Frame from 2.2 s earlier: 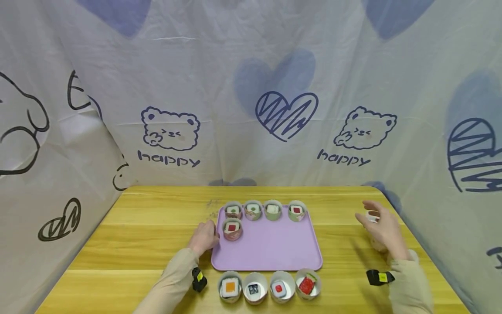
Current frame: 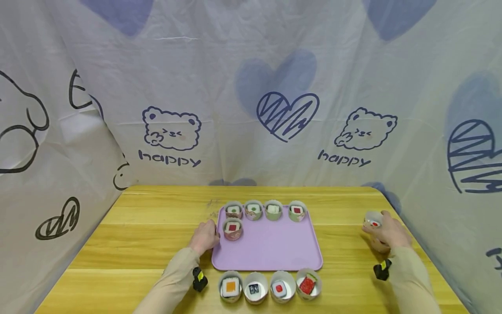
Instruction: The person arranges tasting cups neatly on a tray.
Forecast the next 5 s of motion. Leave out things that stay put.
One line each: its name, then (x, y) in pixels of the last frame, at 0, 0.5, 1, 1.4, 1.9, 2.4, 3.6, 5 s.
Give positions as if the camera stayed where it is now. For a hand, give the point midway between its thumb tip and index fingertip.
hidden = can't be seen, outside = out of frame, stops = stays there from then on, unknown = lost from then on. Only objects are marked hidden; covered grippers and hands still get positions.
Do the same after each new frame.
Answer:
paper tasting cup with red-topped sushi: (373, 222) (373, 222) (373, 222) (371, 220) (370, 220) (370, 218) (378, 208) (342, 199)
right hand: (365, 215) (365, 213) (366, 215) (365, 216) (365, 217) (364, 216) (372, 206) (334, 198)

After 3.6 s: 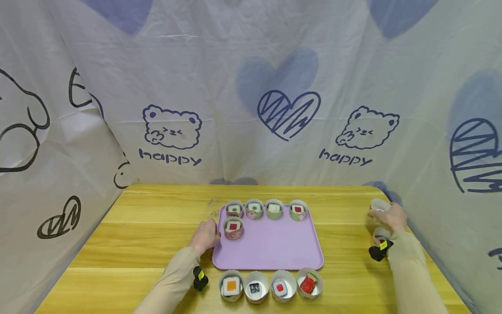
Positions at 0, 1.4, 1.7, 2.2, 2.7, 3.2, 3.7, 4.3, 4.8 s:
paper tasting cup with red-topped sushi: (380, 208) (343, 198) (335, 197) (322, 194) (307, 197) (291, 202) (278, 205) (268, 210) (264, 214)
right hand: (373, 206) (335, 197) (327, 195) (314, 192) (300, 196) (285, 201) (274, 204) (263, 208) (260, 211)

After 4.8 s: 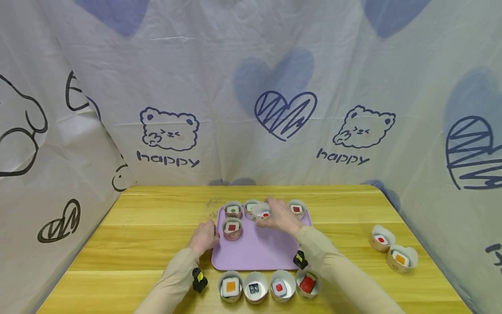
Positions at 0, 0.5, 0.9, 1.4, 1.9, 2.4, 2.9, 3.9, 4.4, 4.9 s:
paper tasting cup with red-topped sushi: (263, 214) (258, 218) (256, 220) (256, 224) (252, 225) stops
right hand: (258, 211) (256, 216) (255, 217) (255, 219) (255, 223) (256, 222) (263, 221) (297, 215) (350, 213) (384, 222)

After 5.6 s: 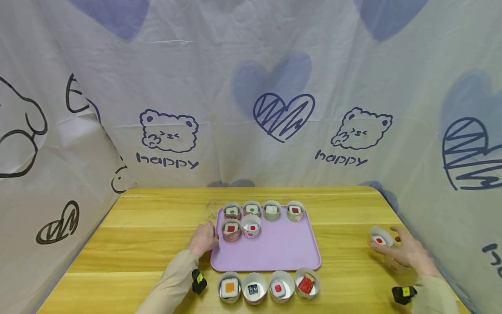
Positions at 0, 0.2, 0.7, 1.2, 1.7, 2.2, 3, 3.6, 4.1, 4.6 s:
paper tasting cup with red-topped sushi: (381, 239) (381, 239) (381, 239) (381, 239) (379, 237) (378, 236) (388, 229) (397, 223) (395, 222) (384, 218)
right hand: (375, 230) (373, 233) (372, 233) (368, 230) (367, 232) (368, 231) (379, 224) (386, 220) (381, 219) (370, 216)

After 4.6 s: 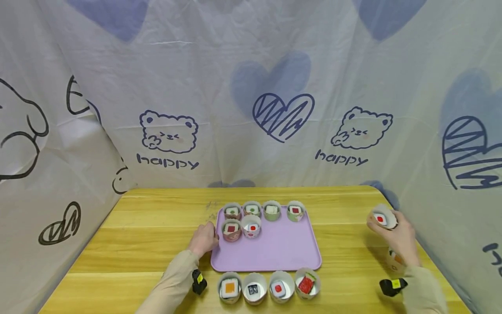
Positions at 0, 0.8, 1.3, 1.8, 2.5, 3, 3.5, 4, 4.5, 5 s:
paper tasting cup with red-topped sushi: (384, 218) (356, 216) (340, 215) (326, 216) (305, 218) (294, 220) (287, 221) (283, 223) stops
right hand: (370, 215) (345, 213) (330, 212) (315, 213) (296, 215) (286, 215) (281, 217) (278, 220) (277, 221) (277, 224)

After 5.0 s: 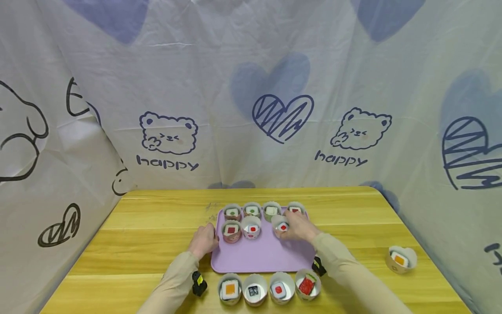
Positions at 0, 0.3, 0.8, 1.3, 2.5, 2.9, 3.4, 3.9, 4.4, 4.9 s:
right hand: (277, 225) (277, 226) (276, 226) (275, 226) (288, 219) (306, 215) (354, 213) (385, 224) (396, 238) (394, 250)

